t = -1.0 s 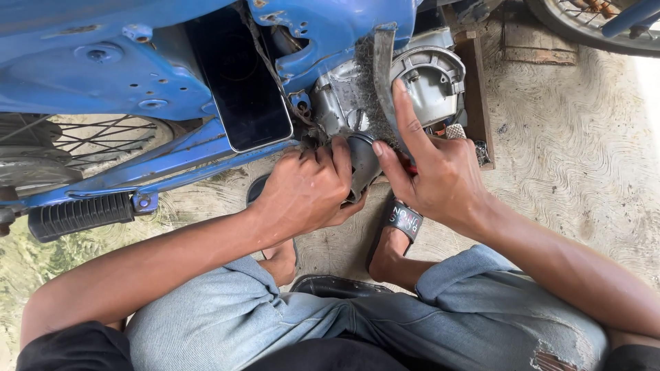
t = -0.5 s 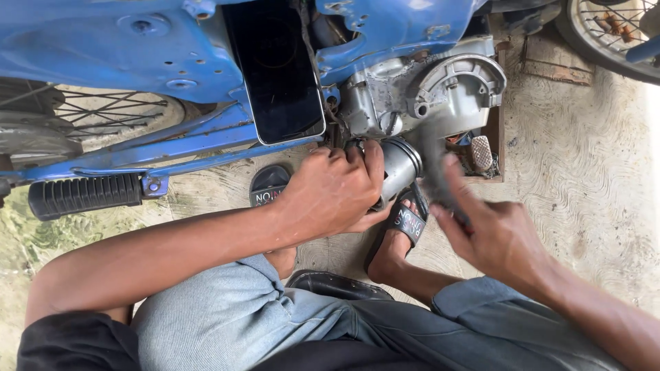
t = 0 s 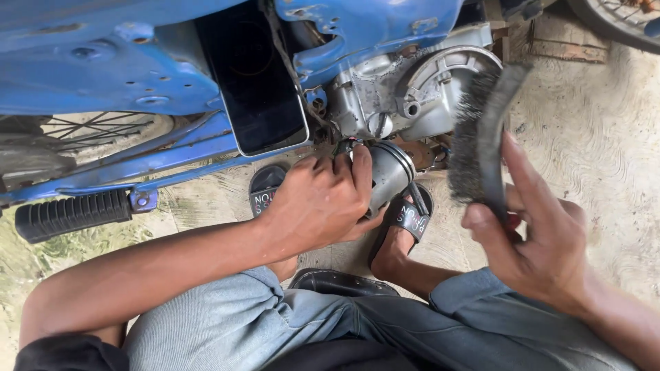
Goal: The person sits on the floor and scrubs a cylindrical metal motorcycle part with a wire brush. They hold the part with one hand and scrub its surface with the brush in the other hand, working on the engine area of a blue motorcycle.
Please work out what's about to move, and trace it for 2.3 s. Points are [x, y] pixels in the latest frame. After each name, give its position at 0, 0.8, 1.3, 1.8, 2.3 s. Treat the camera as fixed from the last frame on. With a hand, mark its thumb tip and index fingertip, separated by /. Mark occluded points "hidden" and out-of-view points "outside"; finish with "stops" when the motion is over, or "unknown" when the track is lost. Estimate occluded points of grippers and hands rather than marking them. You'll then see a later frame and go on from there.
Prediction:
wire brush with red handle: [487, 144] [497, 119] [474, 124] [429, 129] [414, 164]
left hand: [382, 197]/[354, 143] [377, 191]/[365, 138] [391, 194]/[366, 125] [381, 191]/[358, 142] [384, 199]/[361, 147]
right hand: [472, 206]/[513, 136] [474, 183]/[526, 114] [460, 191]/[508, 117] [442, 194]/[458, 133] [450, 235]/[452, 167]

